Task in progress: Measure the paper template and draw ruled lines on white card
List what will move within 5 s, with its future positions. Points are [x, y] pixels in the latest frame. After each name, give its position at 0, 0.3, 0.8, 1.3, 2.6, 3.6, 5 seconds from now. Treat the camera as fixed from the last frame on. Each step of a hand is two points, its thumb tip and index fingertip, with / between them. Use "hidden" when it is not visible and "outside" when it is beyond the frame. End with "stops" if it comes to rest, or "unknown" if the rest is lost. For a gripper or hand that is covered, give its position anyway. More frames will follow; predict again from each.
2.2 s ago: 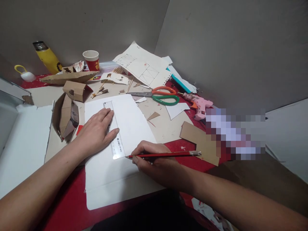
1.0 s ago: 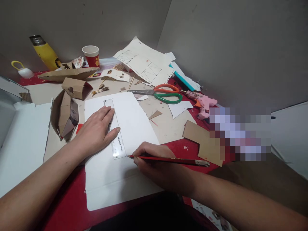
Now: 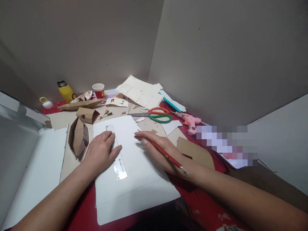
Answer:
clear plastic ruler: [116, 152] [116, 152] [110, 154] [102, 155] [108, 117] [139, 103] hidden
red pencil: [163, 153] [142, 147] [137, 148] [137, 148] [139, 143] [167, 116] [175, 112]
large white card sheet: [130, 167] [129, 168] [128, 165] [121, 157] stops
left hand: [119, 145]/[115, 136] [117, 146]/[115, 134] [111, 146]/[111, 131] [104, 149]/[107, 130] [113, 114]/[108, 119] [126, 95]/[126, 97] unknown
right hand: [144, 140]/[135, 136] [133, 141]/[127, 134] [130, 144]/[126, 133] [130, 144]/[126, 133] [133, 141]/[129, 128] [152, 108]/[152, 108] [165, 102]/[162, 103]

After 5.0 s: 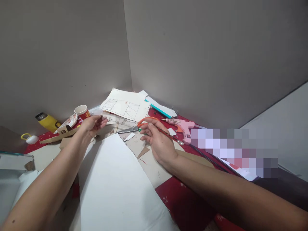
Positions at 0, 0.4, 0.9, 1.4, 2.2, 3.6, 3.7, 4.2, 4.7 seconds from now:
clear plastic ruler: hidden [100, 129] [102, 169] [115, 119] hidden [118, 117] [118, 118] [118, 118] [116, 128]
red pencil: [161, 131] [162, 132] [158, 137] [163, 136] [155, 147] [152, 150] [152, 150] [152, 150] [158, 146]
right hand: [147, 122]/[146, 121] [145, 123]/[140, 123] [138, 128]/[135, 130] [147, 124]/[142, 126] [138, 133]/[131, 136] [135, 137]/[129, 140] [135, 137]/[129, 140] [134, 137]/[128, 141] [140, 132]/[135, 132]

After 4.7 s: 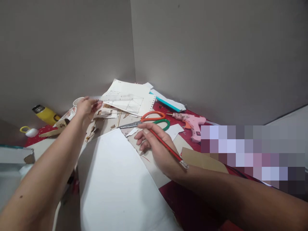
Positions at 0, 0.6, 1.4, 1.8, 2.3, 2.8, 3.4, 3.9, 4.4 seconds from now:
clear plastic ruler: [117, 123] [111, 150] [114, 131] [100, 114] [129, 111] [132, 110] [131, 111] [132, 113] [130, 105]
red pencil: [165, 144] [158, 142] [165, 140] [160, 140] [156, 152] [156, 153] [156, 156] [155, 158] [198, 115]
right hand: [143, 128]/[138, 128] [135, 135]/[135, 130] [137, 130]/[140, 125] [145, 127]/[139, 126] [138, 137]/[132, 133] [136, 138]/[132, 134] [134, 141]/[130, 137] [134, 142]/[129, 138] [167, 102]/[164, 102]

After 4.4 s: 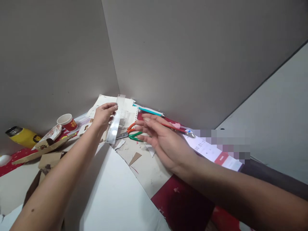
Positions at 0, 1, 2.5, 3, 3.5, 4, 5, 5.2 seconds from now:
clear plastic ruler: [116, 119] [117, 140] [96, 151] [95, 154] [95, 154] [95, 155] [95, 157] [95, 158]
red pencil: [168, 126] [136, 133] [112, 149] [111, 151] [109, 153] stops
paper template with drawn diagram: [115, 110] [115, 110] [106, 119] [105, 119] [106, 118] [108, 117] [110, 124] [109, 129]
left hand: [121, 107]/[118, 106] [89, 109]/[91, 111] [78, 134]/[86, 133] [76, 133]/[86, 131] [76, 134]/[86, 130] [76, 135]/[86, 130] [86, 141]/[86, 136] [86, 142]/[85, 134]
right hand: [144, 116]/[142, 116] [118, 134]/[121, 133] [93, 146]/[94, 145] [91, 149]/[94, 146] [90, 150]/[93, 143] [89, 151]/[94, 145] [90, 151]/[94, 145] [91, 148]/[94, 144]

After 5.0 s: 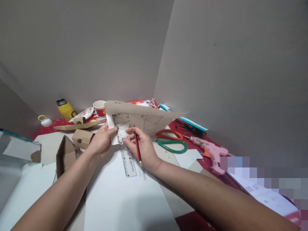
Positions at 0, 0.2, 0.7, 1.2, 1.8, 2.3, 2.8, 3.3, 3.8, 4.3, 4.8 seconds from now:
clear plastic ruler: [125, 146] [125, 147] [123, 146] [123, 145] [124, 146] [124, 147] [130, 134] [118, 137] [125, 142] [130, 143] [127, 143]
red pencil: [138, 147] [138, 146] [145, 118] [148, 137] [148, 156] [136, 155] [145, 161] [128, 155] [123, 153] [144, 151] [142, 151]
paper template with drawn diagram: [140, 120] [137, 124] [134, 115] [135, 115] [137, 117] [137, 119] [134, 115] stops
left hand: [123, 128]/[121, 123] [121, 129]/[120, 121] [120, 129]/[119, 121] [120, 129]/[121, 121] [121, 129]/[120, 124] [121, 130]/[119, 125] [114, 125]/[116, 121] [111, 122]/[119, 118] [109, 122]/[117, 117] [109, 123]/[116, 118] [110, 124]/[116, 119]
right hand: [122, 139]/[125, 134] [124, 136]/[126, 133] [134, 112]/[132, 105] [134, 128]/[134, 126] [128, 149]/[134, 147] [126, 152]/[130, 148] [137, 150]/[140, 151] [122, 149]/[126, 143] [118, 150]/[124, 141] [131, 139]/[132, 144] [128, 140]/[130, 145]

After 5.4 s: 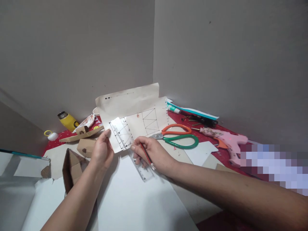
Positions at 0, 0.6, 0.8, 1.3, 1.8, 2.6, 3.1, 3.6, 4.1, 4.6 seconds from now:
clear plastic ruler: [130, 149] [130, 149] [129, 149] [134, 146] [145, 162] [152, 189] [158, 217] [148, 207] [170, 141] [155, 146]
red pencil: [146, 155] [144, 156] [144, 157] [147, 152] [178, 159] [175, 181] [182, 222] outside [224, 164] [189, 163]
paper template with drawn diagram: [133, 116] [133, 115] [133, 115] [134, 115] [134, 125] stops
large white card sheet: [137, 196] [137, 196] [137, 196] [137, 196] [137, 196] [137, 196] [137, 196] [137, 196] outside outside
right hand: [129, 147]/[134, 149] [130, 148]/[133, 151] [130, 149]/[133, 151] [131, 145]/[135, 148] [142, 159]/[151, 163] [147, 181]/[152, 183] [151, 217]/[157, 214] [156, 217]/[152, 215] [184, 148]/[172, 148] [159, 155]/[158, 147]

